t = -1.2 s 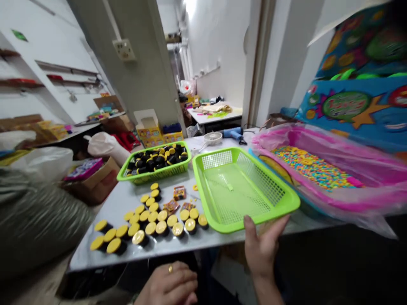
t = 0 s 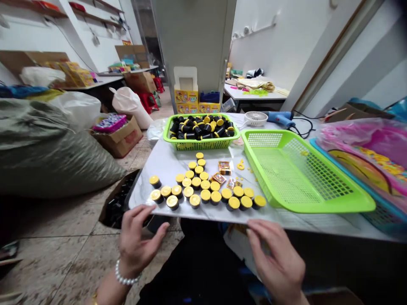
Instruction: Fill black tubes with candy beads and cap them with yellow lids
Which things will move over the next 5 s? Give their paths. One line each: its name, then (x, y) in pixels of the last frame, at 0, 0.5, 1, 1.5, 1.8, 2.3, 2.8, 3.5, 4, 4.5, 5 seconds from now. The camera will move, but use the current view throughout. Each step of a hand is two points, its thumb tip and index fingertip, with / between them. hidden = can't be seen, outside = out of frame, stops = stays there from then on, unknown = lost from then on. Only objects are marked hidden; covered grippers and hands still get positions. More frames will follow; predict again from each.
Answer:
small stack of printed label sleeves: (219, 179) (219, 179) (211, 190) (199, 207) (178, 250) (178, 256) (200, 254) (209, 282) (203, 280) (189, 283) (189, 283)
yellow printed label sleeve: hidden hidden hidden hidden hidden hidden hidden hidden (221, 268) (209, 266) (202, 254)
left hand: (161, 220)/(151, 206) (147, 215)/(132, 200) (144, 243)/(143, 229) (167, 257)/(168, 226) (180, 257)/(183, 244) (176, 252)/(187, 237) (203, 257)/(204, 245) (208, 284)/(209, 273) (205, 284)/(208, 272) (206, 270)/(204, 277) (200, 256)/(198, 263)
right hand: (253, 236)/(250, 227) (213, 196)/(207, 189) unknown

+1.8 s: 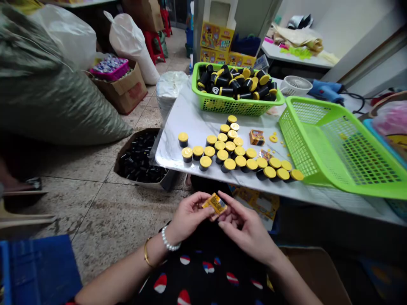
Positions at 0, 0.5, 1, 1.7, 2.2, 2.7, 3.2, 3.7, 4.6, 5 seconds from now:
small stack of printed label sleeves: (215, 204) (216, 209) (232, 210) (233, 231) (229, 230) stops
yellow printed label sleeve: hidden hidden hidden hidden (240, 222) (236, 220) (233, 210) (230, 206) (228, 209) (221, 224)
left hand: (217, 210)/(217, 200) (212, 206)/(218, 195) (233, 213)/(230, 203) (227, 232)/(227, 224) (225, 232)/(226, 224) (233, 223)/(229, 227) (234, 212)/(228, 217) (218, 200)/(215, 207) (219, 211)/(216, 215) (226, 218)/(225, 213)
right hand: (221, 221)/(216, 196) (229, 217)/(219, 210) (232, 214)/(235, 212) (234, 223)/(230, 224) (246, 217)/(247, 218) (239, 218)/(237, 209) (237, 207)/(232, 213) (230, 205)/(229, 213) (231, 210)/(227, 218) (223, 224)/(222, 223)

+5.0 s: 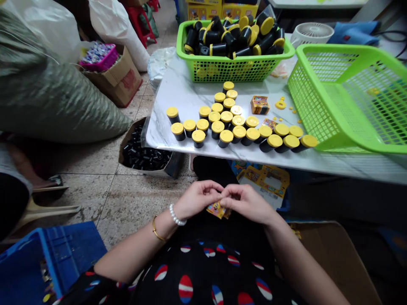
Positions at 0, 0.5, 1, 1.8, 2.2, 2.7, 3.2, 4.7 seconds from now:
small stack of printed label sleeves: (218, 211) (218, 211) (210, 213) (227, 209) stops
yellow printed label sleeve: (220, 202) (230, 181) (239, 181) (232, 191) (230, 189) (227, 189) stops
left hand: (224, 195)/(224, 191) (220, 180)/(218, 180) (208, 216)/(210, 209) (225, 191)/(224, 191) (223, 189)/(222, 187) (221, 189)/(222, 187) (220, 189)/(220, 188) (225, 187)/(222, 189)
right hand: (221, 201)/(221, 201) (226, 186)/(226, 186) (236, 184)/(238, 183) (233, 192)/(233, 196) (231, 189)/(233, 197) (231, 192)/(230, 197) (230, 193)/(229, 197) (270, 163)/(279, 151)

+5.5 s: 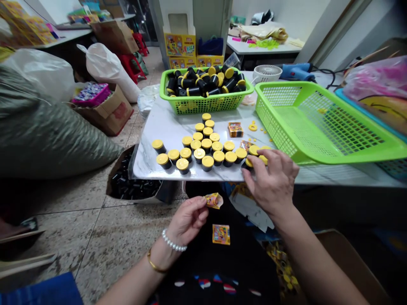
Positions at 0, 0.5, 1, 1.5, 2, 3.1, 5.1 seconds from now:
yellow printed label sleeve: (213, 201) (216, 199) (220, 204) (220, 208) (220, 209) (220, 213) (248, 188)
black tube with yellow lid: (250, 163) (233, 194) (232, 202) (228, 209) (226, 212) (223, 214) (249, 188)
left hand: (209, 200)/(212, 204) (210, 200)/(212, 200) (216, 204)/(218, 206) (218, 212)/(217, 200) (226, 217)/(223, 202) (230, 218)/(228, 208) (213, 210)/(221, 210)
right hand: (247, 170)/(250, 159) (236, 199)/(239, 185) (232, 208)/(239, 196) (231, 215)/(237, 204) (234, 220)/(233, 209) (233, 222)/(232, 211) (261, 194)/(260, 185)

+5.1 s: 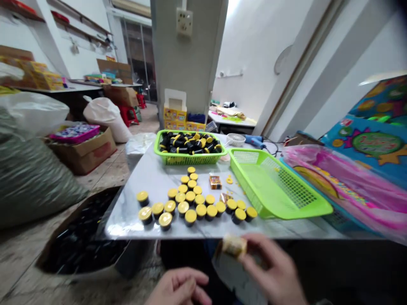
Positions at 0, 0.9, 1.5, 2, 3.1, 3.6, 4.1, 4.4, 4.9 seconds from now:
yellow printed label sleeve: (232, 247) (267, 186) stops
yellow printed label sleeve: hidden hidden outside outside (217, 286) (209, 280) (210, 285) (208, 279) (207, 272)
black tube with yellow lid: (233, 247) (267, 186) stops
black tube with yellow lid: (239, 216) (239, 216) (239, 216) (239, 216) (239, 216) (239, 216) (240, 216) (240, 217) (221, 268)
left hand: (197, 279)/(206, 280) outside outside outside (210, 285)/(209, 289) (210, 283)/(208, 286) (208, 279)/(207, 290) (203, 275)/(204, 284) (205, 270)/(203, 274)
right hand: (243, 253)/(241, 242) outside outside outside (219, 282)/(217, 297) (211, 289)/(209, 303) (238, 219)/(245, 223) (236, 219)/(244, 224) (228, 269)/(223, 264)

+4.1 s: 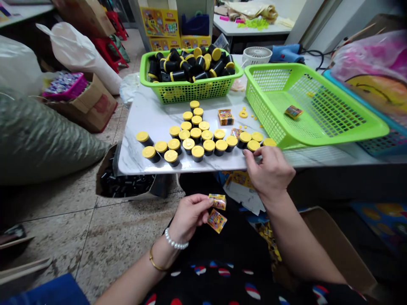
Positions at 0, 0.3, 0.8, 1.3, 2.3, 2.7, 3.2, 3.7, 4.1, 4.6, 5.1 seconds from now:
yellow printed label sleeve: (218, 202) (216, 198) (215, 194) (215, 195) (218, 200) (223, 207) (222, 205) (223, 204) (226, 207) (249, 155) (273, 98)
black tube with yellow lid: (252, 147) (252, 148) (228, 192) (229, 196) (223, 200) (226, 207) (225, 205) (225, 203) (228, 207) (250, 154) (273, 98)
left hand: (216, 198)/(216, 204) (212, 195)/(212, 201) (213, 192)/(212, 195) (213, 192)/(212, 195) (225, 209)/(225, 194) (234, 216)/(230, 202) (231, 211)/(228, 198) (231, 211)/(225, 189) (232, 209)/(230, 201) (222, 206)/(222, 197) (220, 222)/(219, 214)
right hand: (249, 151)/(256, 155) (247, 151)/(256, 155) (235, 191)/(230, 188) (232, 202)/(233, 191) (231, 208)/(229, 194) (234, 207)/(235, 199) (234, 213)/(234, 201) (232, 210)/(232, 199) (235, 211)/(231, 204) unknown

